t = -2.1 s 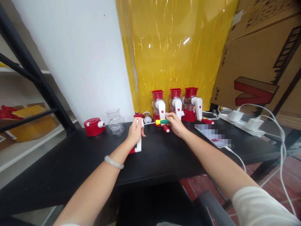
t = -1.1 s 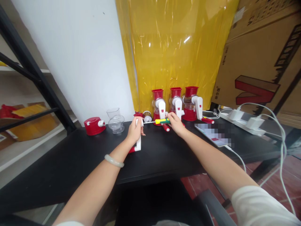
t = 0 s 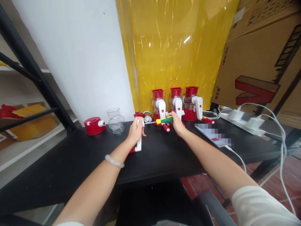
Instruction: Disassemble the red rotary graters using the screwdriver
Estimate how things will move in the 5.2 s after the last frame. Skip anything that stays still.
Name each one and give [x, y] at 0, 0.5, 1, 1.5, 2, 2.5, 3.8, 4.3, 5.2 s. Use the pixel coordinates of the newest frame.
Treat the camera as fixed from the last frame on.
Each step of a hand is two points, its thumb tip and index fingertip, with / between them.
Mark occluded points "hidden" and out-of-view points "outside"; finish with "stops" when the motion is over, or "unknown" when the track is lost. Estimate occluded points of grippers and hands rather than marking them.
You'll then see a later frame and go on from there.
green and yellow screwdriver: [160, 121] [160, 120] [160, 121] [160, 120] [160, 120] [161, 121] [162, 122] [163, 120] [152, 134]
white crank handle with red grip: [139, 137] [139, 138] [139, 138] [139, 137] [139, 137] [139, 138] [138, 137] [135, 137] [131, 138]
left hand: [143, 118]/[144, 120] [143, 118]/[145, 121] [143, 118]/[145, 121] [143, 118]/[145, 120] [143, 118]/[145, 120] [145, 119]/[146, 121] [151, 127]/[146, 120] [147, 132]/[148, 124] [149, 127]/[144, 126]
right hand: [170, 111]/[168, 117] [168, 114]/[168, 115] [167, 116]/[168, 116] [168, 112]/[168, 118] [170, 111]/[168, 118] [168, 112]/[169, 116] [168, 112]/[171, 118] [169, 113]/[171, 117] [153, 140]/[154, 137]

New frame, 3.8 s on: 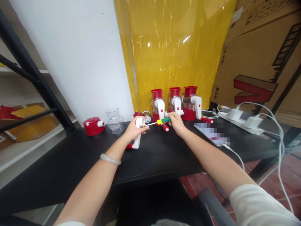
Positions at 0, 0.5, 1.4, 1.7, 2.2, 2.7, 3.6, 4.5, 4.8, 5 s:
green and yellow screwdriver: [161, 122] [162, 120] [151, 134] [150, 135] [151, 136] stops
white crank handle with red grip: [137, 137] [134, 137] [130, 138] [130, 134] [128, 128] [128, 130] [129, 130] [129, 133] [130, 134] [132, 136]
small white plastic insert: hidden hidden hidden hidden [128, 122] [134, 129] [136, 131] [139, 123] [140, 125] [142, 123]
left hand: [150, 127]/[145, 120] [146, 132]/[147, 124] [148, 127]/[143, 126] [139, 112]/[139, 120] [119, 122]/[130, 119] [127, 134]/[132, 122] [127, 135]/[133, 123] [119, 116]/[135, 121] [127, 118]/[137, 125] [131, 120]/[138, 129]
right hand: [166, 112]/[170, 117] [168, 113]/[170, 117] [153, 140]/[153, 137] [153, 142]/[154, 139] [136, 130]/[138, 132] [134, 127]/[137, 133] [138, 128]/[140, 134] [140, 118]/[145, 123] stops

